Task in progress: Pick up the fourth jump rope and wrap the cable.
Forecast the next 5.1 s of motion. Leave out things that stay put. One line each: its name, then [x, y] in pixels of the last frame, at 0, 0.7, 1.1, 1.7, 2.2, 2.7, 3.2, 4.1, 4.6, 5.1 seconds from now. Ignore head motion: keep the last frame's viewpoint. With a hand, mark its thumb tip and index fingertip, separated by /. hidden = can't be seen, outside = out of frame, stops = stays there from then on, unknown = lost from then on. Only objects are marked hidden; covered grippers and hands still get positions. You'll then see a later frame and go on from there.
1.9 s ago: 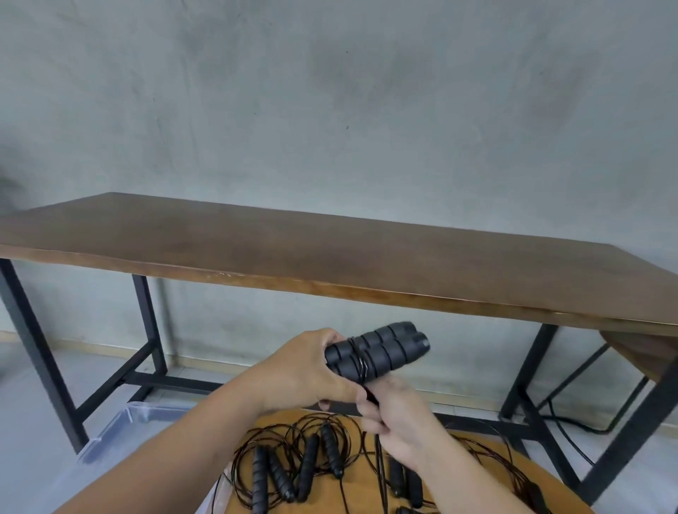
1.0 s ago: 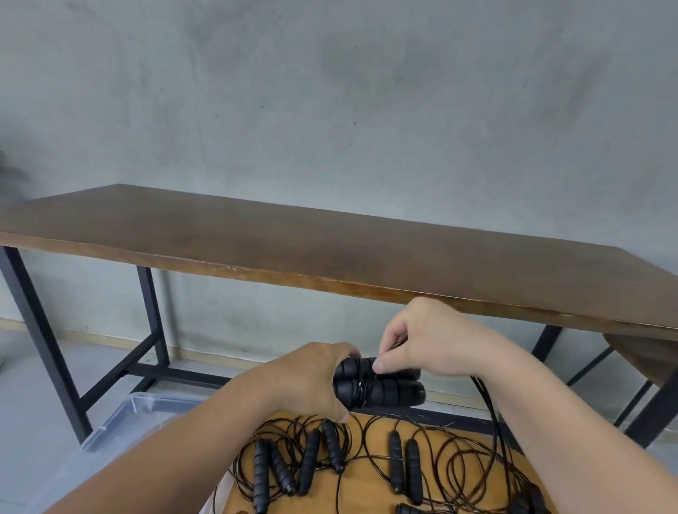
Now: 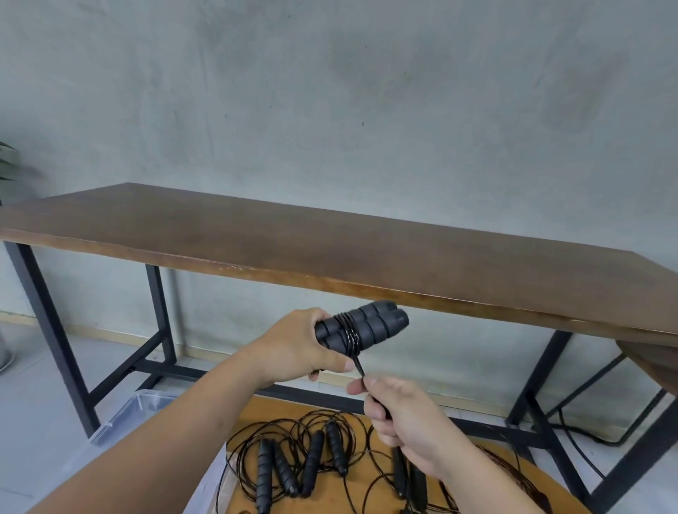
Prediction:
black jump rope with foam handles: [347, 333] [358, 380] [367, 382] [365, 339] [355, 340] [366, 372] [376, 392] [358, 346] [366, 394] [386, 415]
left hand: [353, 365]/[343, 334] [348, 404]/[360, 362] [352, 392]/[361, 369] [352, 364]/[365, 324] [341, 351]/[345, 323] [349, 374]/[360, 345] [365, 402]/[375, 384] [345, 362]/[352, 333] [341, 394]/[355, 365] [372, 418]/[387, 394]
right hand: [368, 377]/[348, 392] [363, 372]/[370, 372] [373, 350]/[372, 349] [382, 342]/[375, 349] [359, 375]/[359, 404] [374, 368]/[379, 374] [391, 370]/[389, 367] [386, 376]/[364, 391] [388, 412]/[393, 429] [408, 399]/[408, 396]

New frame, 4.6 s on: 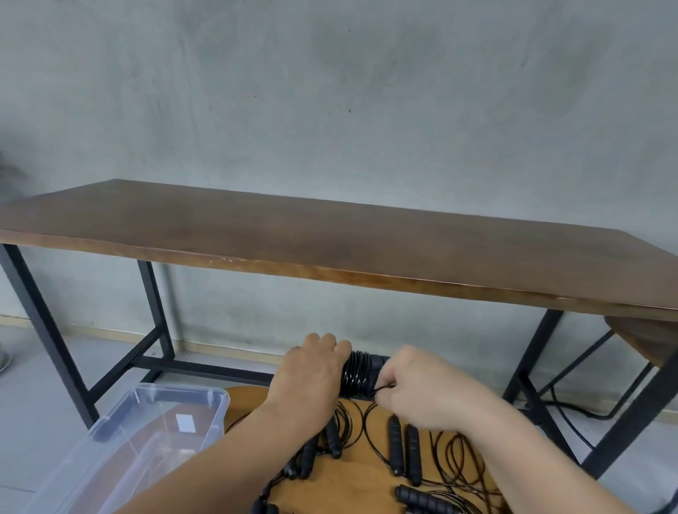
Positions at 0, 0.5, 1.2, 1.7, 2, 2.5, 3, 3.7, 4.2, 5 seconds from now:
black jump rope with foam handles: [354, 375] [372, 393] [362, 351] [356, 358] [354, 374] [361, 385] [355, 350] [348, 372] [359, 387] [363, 364]
left hand: [330, 376]/[343, 348] [359, 397]/[374, 374] [358, 378]/[371, 344] [339, 365]/[346, 339] [339, 376]/[348, 349] [346, 404]/[374, 369] [345, 378]/[361, 342] [328, 372]/[340, 347] [339, 411]/[376, 382] [358, 409]/[359, 391]
right hand: [374, 390]/[379, 407] [393, 377]/[392, 375] [386, 359]/[367, 376] [375, 384]/[388, 409] [384, 382]/[393, 399] [394, 355]/[395, 357] [388, 357]/[373, 372] [391, 382]/[402, 408] [398, 356]/[397, 362] [406, 353]/[390, 362]

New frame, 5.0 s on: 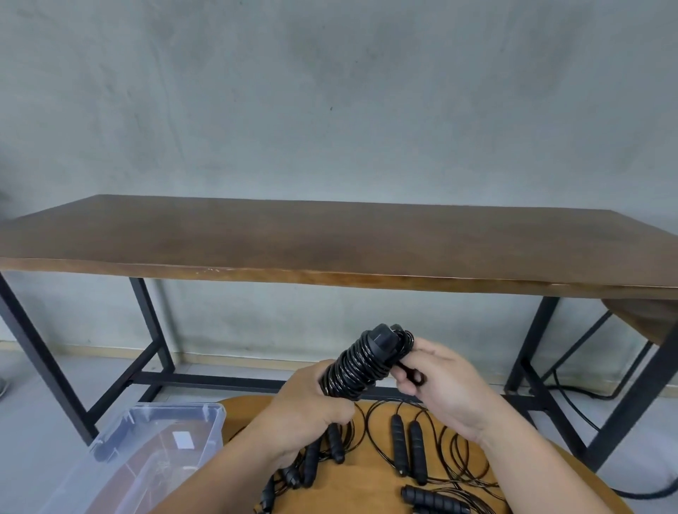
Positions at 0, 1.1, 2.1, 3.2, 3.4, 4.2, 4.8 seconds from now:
black jump rope with foam handles: [352, 371] [353, 379] [344, 396] [352, 393] [352, 390] [351, 381] [343, 378]
left hand: [348, 420]/[350, 399] [379, 384]/[367, 340] [360, 367]/[366, 367] [370, 361]/[376, 358] [370, 361]/[378, 352] [373, 365]/[376, 344] [370, 373]/[369, 344]
right hand: [396, 356]/[380, 366] [360, 355]/[344, 365] [403, 375]/[388, 364] [399, 350]/[396, 340] [400, 350]/[380, 342] [389, 352]/[391, 347] [387, 357]/[386, 353]

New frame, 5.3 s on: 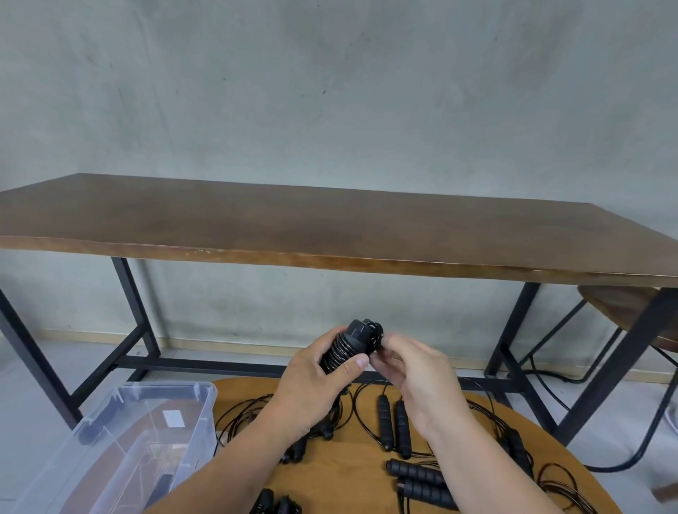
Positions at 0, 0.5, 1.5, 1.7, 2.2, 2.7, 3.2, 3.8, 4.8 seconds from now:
black jump rope with foam handles: [342, 354] [343, 347] [347, 341] [347, 344] [346, 360] [351, 356] [347, 349] [345, 359] [329, 358]
left hand: [368, 354]/[363, 328] [370, 349]/[365, 322] [373, 346]/[363, 316] [372, 351]/[361, 320] [374, 368]/[356, 331] [375, 366]/[354, 331] [375, 361]/[356, 331] [371, 374]/[351, 330] [358, 370]/[329, 336]
right hand: [379, 339]/[370, 337] [377, 333]/[381, 323] [383, 322]/[371, 321] [379, 327]/[370, 326] [375, 355]/[361, 345] [377, 353]/[364, 341] [386, 339]/[372, 336] [369, 356]/[355, 348] [345, 347]/[336, 352]

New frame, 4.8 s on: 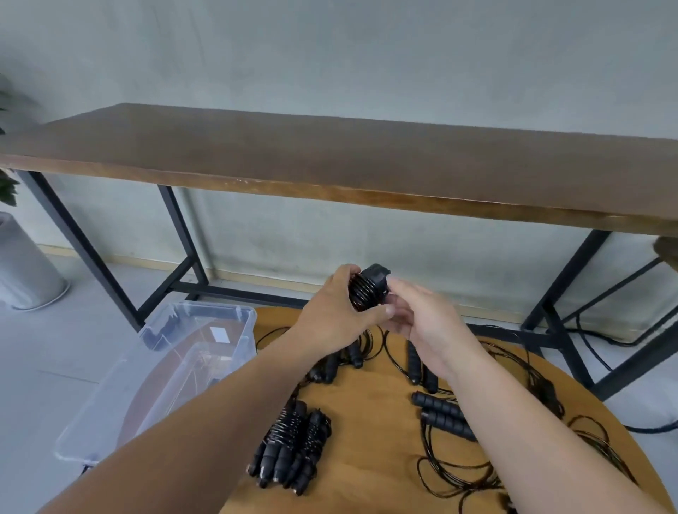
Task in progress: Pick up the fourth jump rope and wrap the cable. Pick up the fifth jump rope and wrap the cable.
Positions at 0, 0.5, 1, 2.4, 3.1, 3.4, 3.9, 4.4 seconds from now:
black jump rope with foam handles: [364, 291] [340, 364] [346, 445] stops
black jump rope with foam handles: hidden hidden outside outside outside outside outside [529, 479]
left hand: [393, 304]/[365, 270] [330, 352]/[334, 333] [334, 436]/[335, 417] [459, 465]/[458, 491] outside/[546, 496] outside/[542, 496] outside [525, 452]/[523, 447]
right hand: [382, 281]/[372, 286] [344, 352]/[349, 337] [348, 438]/[346, 432] [479, 472]/[474, 494] outside outside outside [553, 482]/[555, 478]

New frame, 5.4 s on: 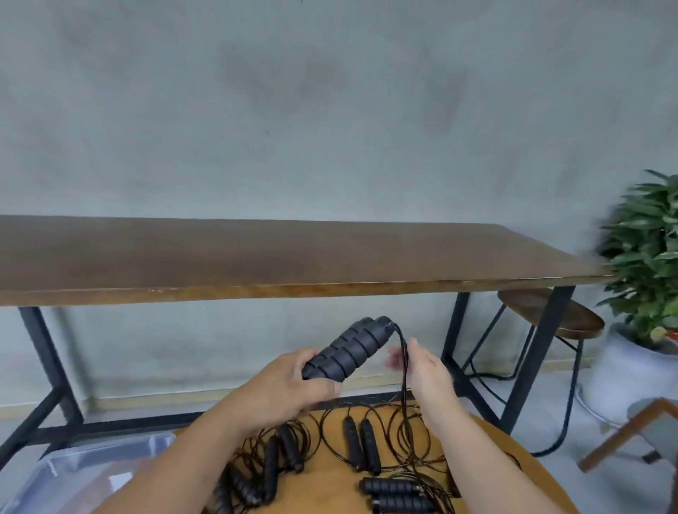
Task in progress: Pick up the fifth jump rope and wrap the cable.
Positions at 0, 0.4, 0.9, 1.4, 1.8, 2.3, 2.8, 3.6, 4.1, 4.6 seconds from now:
black jump rope with foam handles: [346, 354] [356, 351] [376, 355] [398, 407] [380, 388] [317, 360] [311, 376] [339, 367] [305, 338] [311, 363]
left hand: [342, 389]/[335, 377] [361, 369]/[356, 375] [379, 385]/[361, 373] [379, 448]/[367, 401] [373, 435]/[366, 392] [320, 392]/[301, 365] [299, 411]/[286, 380] [325, 379]/[322, 365] [284, 354]/[282, 338] [281, 372]/[286, 351]
right hand: [412, 341]/[390, 353] [363, 367]/[355, 391] [384, 395]/[386, 420] [379, 391]/[378, 385] [347, 371]/[350, 367] [319, 386]/[312, 406] [320, 378]/[333, 397] [326, 339]/[323, 347] [317, 369]/[303, 388] [316, 364]/[328, 381]

